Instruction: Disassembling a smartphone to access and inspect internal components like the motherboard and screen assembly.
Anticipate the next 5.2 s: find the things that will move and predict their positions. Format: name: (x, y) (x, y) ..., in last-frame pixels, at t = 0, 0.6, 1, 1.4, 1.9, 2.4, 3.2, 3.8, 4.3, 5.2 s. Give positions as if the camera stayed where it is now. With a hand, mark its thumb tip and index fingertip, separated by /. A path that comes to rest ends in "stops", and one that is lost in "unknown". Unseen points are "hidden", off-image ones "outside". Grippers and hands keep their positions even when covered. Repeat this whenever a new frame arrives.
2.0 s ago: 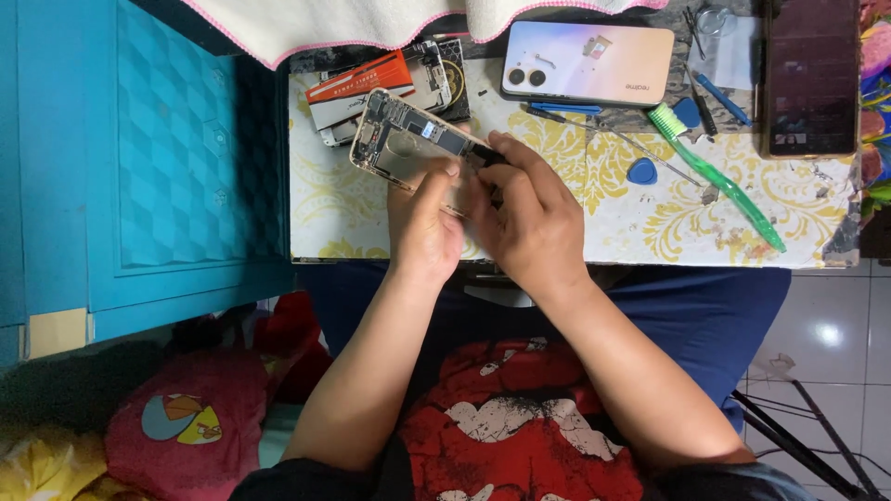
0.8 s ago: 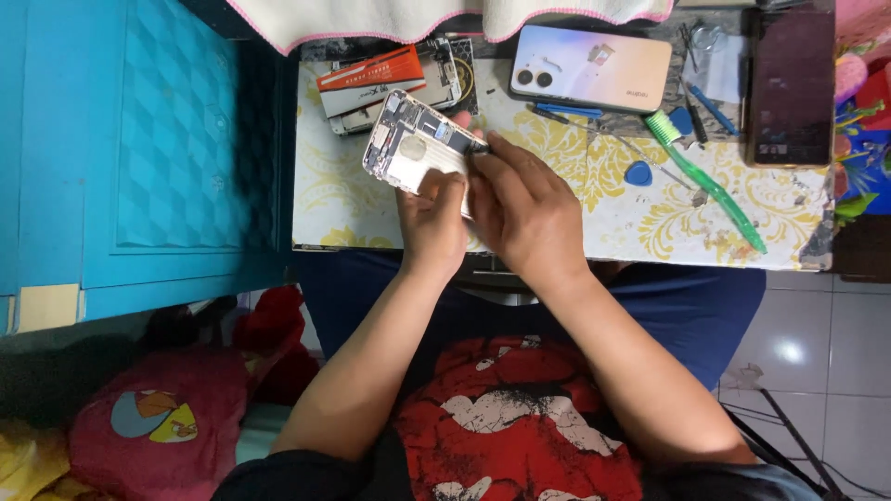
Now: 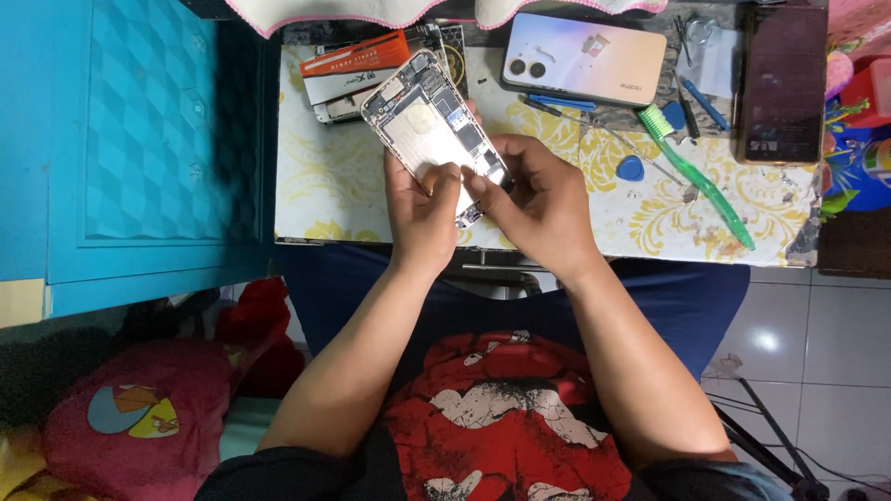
opened phone chassis with motherboard: (436, 136) (437, 133) (443, 122) (444, 119) (447, 116) (448, 116) (453, 119) (465, 126) (458, 132) (455, 130)
left hand: (471, 166)/(411, 103) (461, 169)/(412, 116) (495, 177)/(442, 100) (502, 175)/(446, 100) (487, 191)/(433, 115) (482, 174)/(451, 113) (497, 174)/(455, 116) (489, 179)/(468, 130) (477, 172)/(456, 119) (494, 168)/(450, 112)
right hand: (477, 181)/(483, 150) (511, 167)/(485, 143) (512, 161)/(491, 137) (510, 160)/(491, 136) (511, 162)/(494, 132) (507, 161)/(498, 132) (496, 162)/(504, 146) (501, 167)/(510, 168) (514, 175)/(507, 153) (512, 179)/(506, 154)

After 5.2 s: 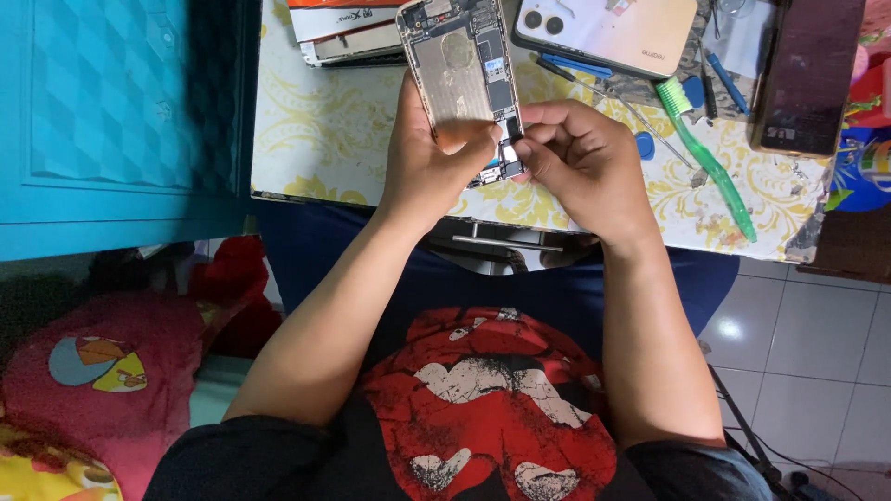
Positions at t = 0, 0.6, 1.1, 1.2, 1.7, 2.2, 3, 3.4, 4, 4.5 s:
left hand: (499, 133)/(456, 65) (500, 127)/(478, 117) (503, 128)/(481, 129) (506, 128)/(485, 129) (496, 124)/(464, 55) (504, 130)/(480, 56) (510, 124)/(493, 60) (515, 124)/(485, 87) (510, 115)/(466, 99) (518, 112)/(478, 83)
right hand: (518, 147)/(514, 118) (521, 147)/(519, 117) (518, 149)/(523, 117) (521, 148)/(524, 116) (513, 129)/(493, 122) (510, 119)/(500, 131) (514, 119)/(501, 123) (518, 131)/(491, 117) (512, 128)/(482, 125) (518, 126)/(489, 111)

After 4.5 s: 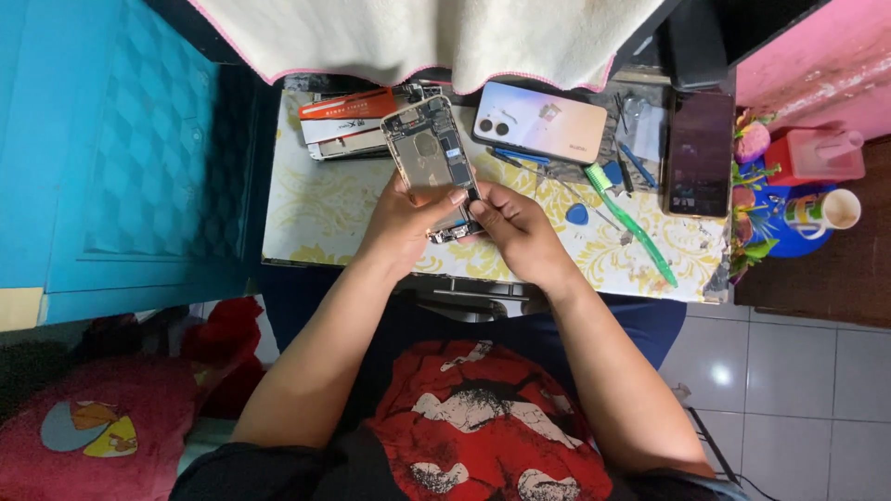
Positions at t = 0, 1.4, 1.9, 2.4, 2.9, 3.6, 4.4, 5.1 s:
opened phone chassis with motherboard: (434, 167) (419, 199) (418, 215) (433, 205) (463, 203) stops
left hand: (474, 195)/(444, 173) (414, 219)/(368, 184) (399, 248)/(389, 182) (418, 242)/(391, 181) (439, 232)/(408, 179) (429, 222)/(398, 181) (433, 224)/(402, 183) (440, 230)/(434, 195)
right hand: (475, 205)/(453, 194) (425, 258)/(456, 189) (440, 261)/(451, 186) (472, 226)/(464, 206) (571, 130)/(562, 124) (557, 109)/(549, 102) (518, 113)/(517, 116) (616, 122)/(608, 113)

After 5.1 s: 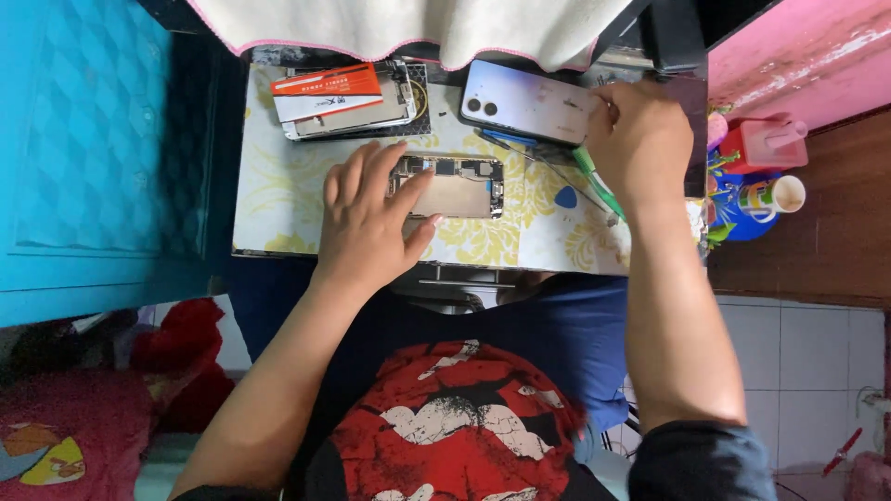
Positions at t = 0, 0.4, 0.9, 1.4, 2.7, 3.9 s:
small black precision screwdriver: (503, 145) (503, 145) (503, 145) (510, 154) (544, 185) (552, 173)
left hand: (431, 216)/(425, 179) (460, 217)/(465, 177) (461, 213)/(469, 180) (464, 223)/(463, 168) (520, 136)/(546, 108) (488, 190)/(490, 186)
right hand: (604, 106)/(595, 96) (601, 182)/(589, 179) (580, 170)/(559, 169) (528, 161)/(519, 159) (547, 191)/(551, 179) (545, 177)/(596, 144)

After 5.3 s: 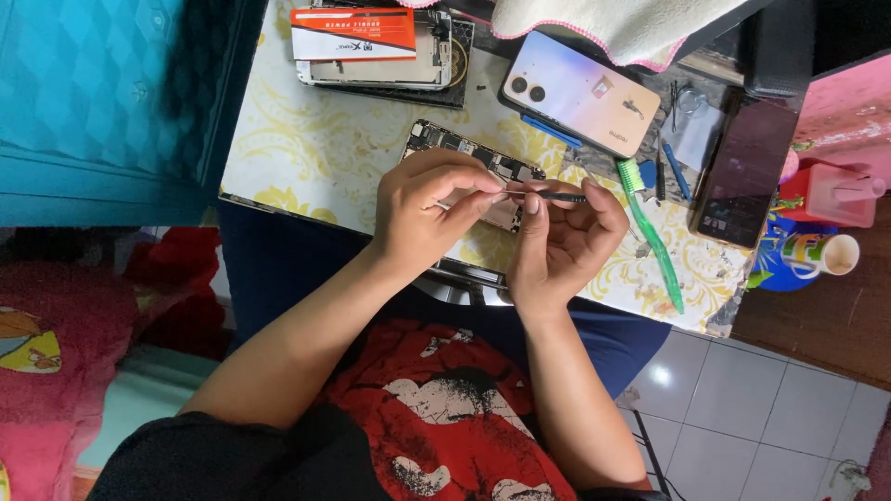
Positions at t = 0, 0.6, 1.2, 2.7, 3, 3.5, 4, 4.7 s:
opened phone chassis with motherboard: (466, 175) (466, 175) (466, 175) (479, 175) (465, 194) (467, 219) (473, 169) (468, 215)
small black precision screwdriver: (548, 195) (547, 191) (554, 187) (587, 145) (603, 147) (620, 150) (633, 157) (637, 157)
left hand: (499, 186)/(499, 184) (500, 186)/(503, 179) (491, 201)/(489, 165) (444, 214)/(438, 134) (422, 230)/(433, 137) (451, 223)/(443, 191) (477, 172)/(476, 109) (446, 158)/(506, 114)
right hand: (537, 195)/(586, 181) (538, 193)/(587, 179) (540, 188)/(591, 175) (574, 150)/(616, 131) (593, 153)/(636, 135) (613, 157)/(658, 138) (629, 161)/(673, 145) (630, 163)/(672, 149)

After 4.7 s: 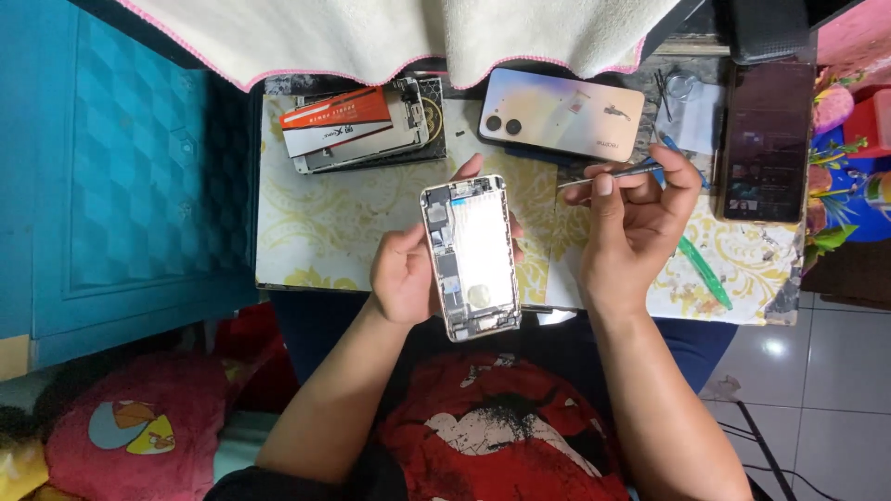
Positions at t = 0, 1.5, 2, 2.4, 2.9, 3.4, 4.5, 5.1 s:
opened phone chassis with motherboard: (471, 257) (482, 250) (484, 251) (484, 251) (484, 250) (485, 251) stops
small black precision screwdriver: (615, 173) (547, 178) (546, 174) (546, 175) (550, 178) (541, 183) stops
left hand: (423, 222)/(477, 161) (475, 188)/(491, 183) (477, 190)/(490, 186) (481, 191)/(491, 190) (476, 188)/(490, 193) (478, 190)/(492, 197) (481, 190)/(492, 195) (472, 190)/(497, 189)
right hand: (610, 180)/(650, 156) (538, 186)/(581, 155) (536, 181)/(577, 151) (534, 181)/(574, 153) (539, 183)/(579, 156) (529, 190)/(575, 165) (524, 193)/(566, 175) (531, 191)/(572, 170)

